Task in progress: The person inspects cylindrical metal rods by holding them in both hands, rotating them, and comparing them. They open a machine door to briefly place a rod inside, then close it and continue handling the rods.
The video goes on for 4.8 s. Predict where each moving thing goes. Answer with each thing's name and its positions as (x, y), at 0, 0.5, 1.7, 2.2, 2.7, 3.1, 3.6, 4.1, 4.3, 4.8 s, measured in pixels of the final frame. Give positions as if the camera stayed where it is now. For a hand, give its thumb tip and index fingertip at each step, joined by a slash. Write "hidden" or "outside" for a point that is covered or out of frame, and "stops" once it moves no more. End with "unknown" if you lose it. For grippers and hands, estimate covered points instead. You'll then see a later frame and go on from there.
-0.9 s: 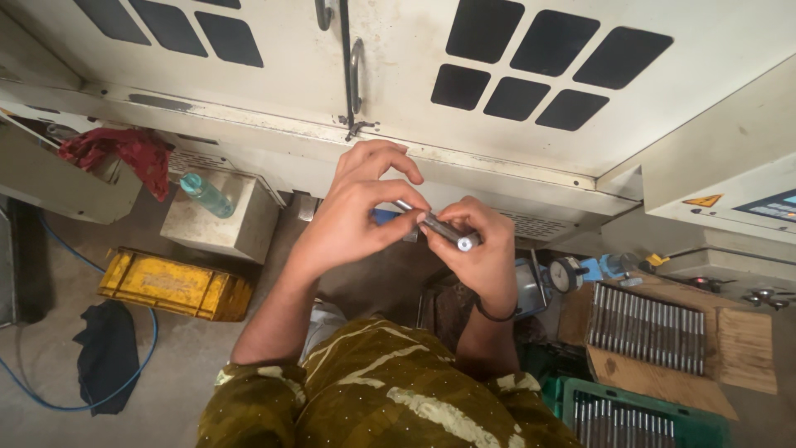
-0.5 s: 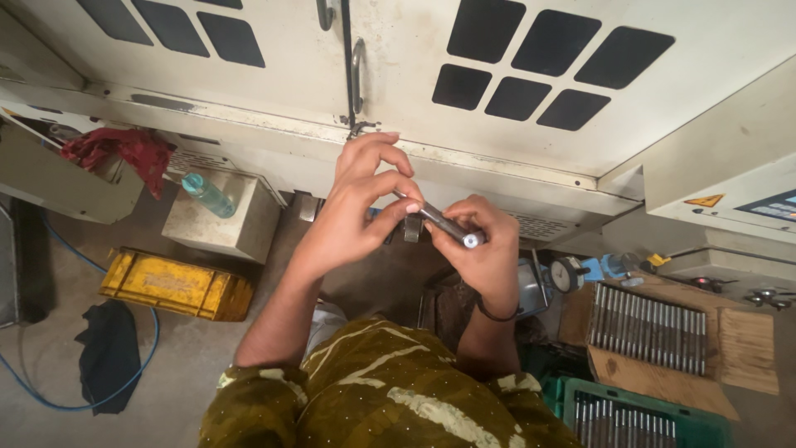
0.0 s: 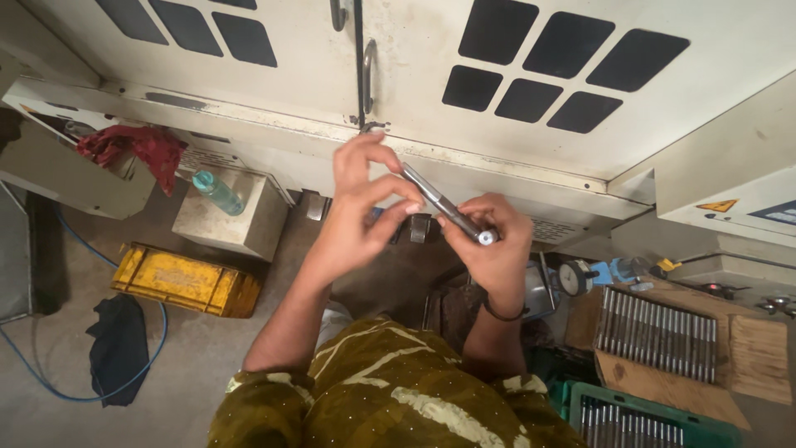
left hand: (412, 209)/(411, 203) (407, 186)/(402, 177) (435, 213)/(436, 200) (432, 210)/(437, 199) (437, 208)/(436, 201) (433, 203)/(432, 201) stops
right hand: (443, 220)/(463, 212) (456, 217)/(456, 211) (466, 217)/(455, 216) (466, 216)/(455, 214) (465, 216)/(462, 210) (461, 213)/(460, 208) (465, 210)/(457, 207) (460, 211)/(456, 206) (461, 211)/(459, 207) (469, 208)/(455, 207)

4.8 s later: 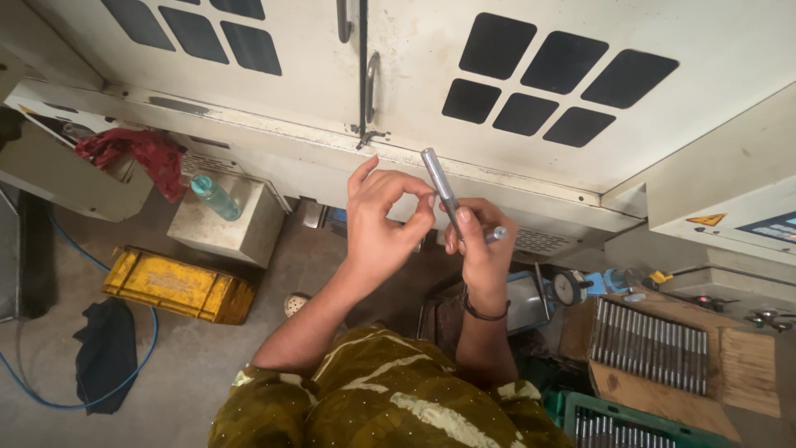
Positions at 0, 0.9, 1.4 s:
cylindrical metal rod: (490, 238) (477, 231) (472, 243)
left hand: (426, 200)/(423, 200) (431, 188)/(426, 134) (439, 197)/(433, 139)
right hand: (463, 210)/(449, 209) (481, 194)/(453, 210) (478, 200)/(443, 225)

